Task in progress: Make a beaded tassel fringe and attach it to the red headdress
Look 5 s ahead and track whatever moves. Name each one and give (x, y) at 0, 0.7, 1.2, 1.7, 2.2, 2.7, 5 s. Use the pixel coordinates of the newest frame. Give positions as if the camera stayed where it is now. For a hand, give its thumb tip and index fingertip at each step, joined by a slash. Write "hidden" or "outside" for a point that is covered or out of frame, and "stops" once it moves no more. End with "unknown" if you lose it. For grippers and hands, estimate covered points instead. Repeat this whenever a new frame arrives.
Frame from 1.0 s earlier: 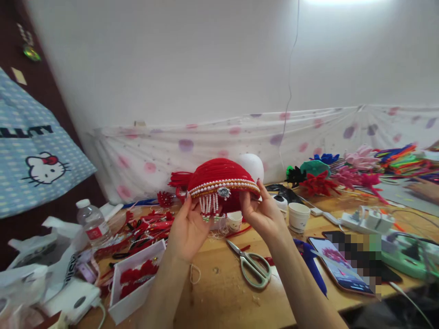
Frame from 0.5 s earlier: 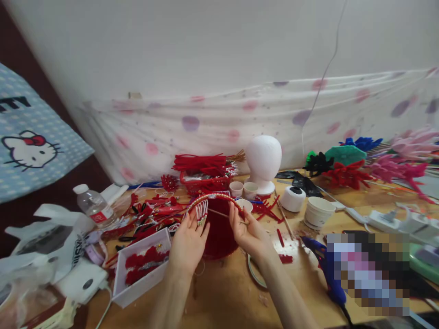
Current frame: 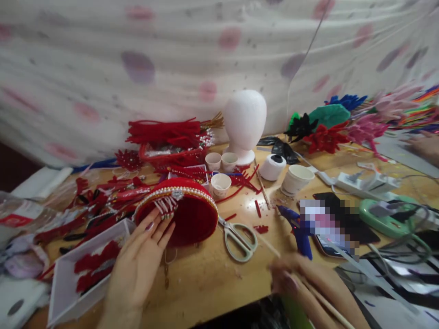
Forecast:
thin wooden stick: (214, 200) (241, 202) stops
needle with clear thread: hidden hidden hidden (226, 250) (227, 260) (190, 243) (148, 215)
left hand: (149, 223)/(155, 213) (220, 269)/(224, 262) (218, 261)/(228, 243) (222, 257)/(221, 258) (216, 259)/(221, 265) (177, 248)/(181, 255) (152, 201)/(149, 198)

